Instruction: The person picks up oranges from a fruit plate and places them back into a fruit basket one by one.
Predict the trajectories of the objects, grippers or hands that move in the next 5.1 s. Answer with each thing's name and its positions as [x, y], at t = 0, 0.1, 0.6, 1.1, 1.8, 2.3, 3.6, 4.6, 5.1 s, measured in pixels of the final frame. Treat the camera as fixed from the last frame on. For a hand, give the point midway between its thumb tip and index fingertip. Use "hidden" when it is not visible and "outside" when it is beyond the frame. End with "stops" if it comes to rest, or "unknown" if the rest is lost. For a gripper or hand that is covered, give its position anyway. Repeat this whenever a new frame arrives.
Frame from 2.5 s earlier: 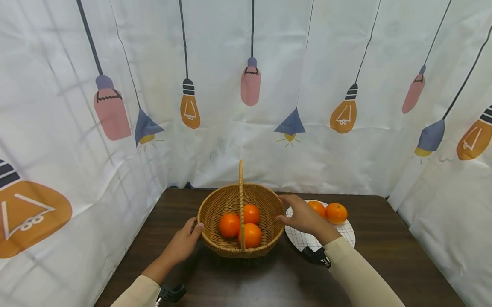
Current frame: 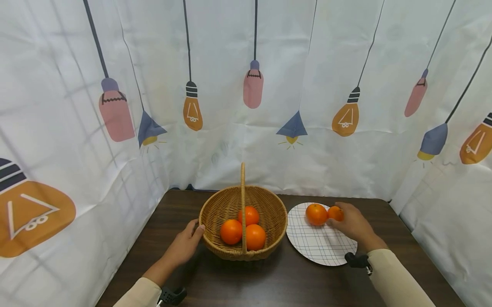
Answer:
orange: [337, 216] [337, 216] [337, 216] [338, 216] [339, 216] [342, 220] [334, 210] [316, 205] [307, 203]
right hand: [327, 215] [328, 215] [334, 216] [335, 218] [335, 218] [338, 222] [331, 211] [312, 206] [302, 204]

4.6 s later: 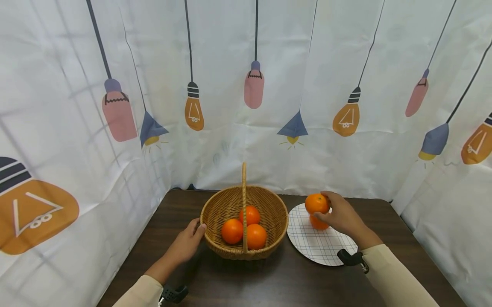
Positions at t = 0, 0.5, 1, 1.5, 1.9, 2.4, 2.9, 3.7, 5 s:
orange: [317, 205] [308, 203] [298, 202] [290, 202] [283, 203] [276, 207] [271, 216] [260, 218] [260, 218]
right hand: [313, 206] [302, 204] [293, 202] [284, 203] [277, 205] [269, 207] [268, 209] [278, 212] [306, 215]

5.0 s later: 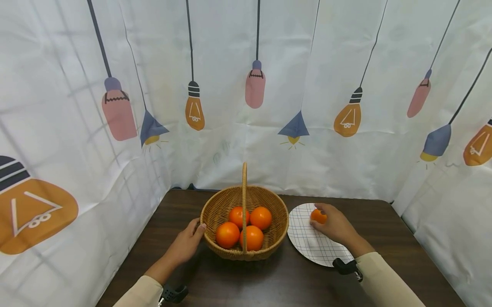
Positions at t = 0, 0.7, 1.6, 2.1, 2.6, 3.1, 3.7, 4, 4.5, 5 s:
orange: [321, 218] [321, 218] [321, 218] [320, 219] [317, 219] [313, 212] [303, 207] [297, 206] [281, 208] [273, 216]
right hand: [307, 215] [319, 218] [319, 219] [317, 220] [313, 220] [309, 213] [298, 209] [292, 207] [276, 209] [269, 215]

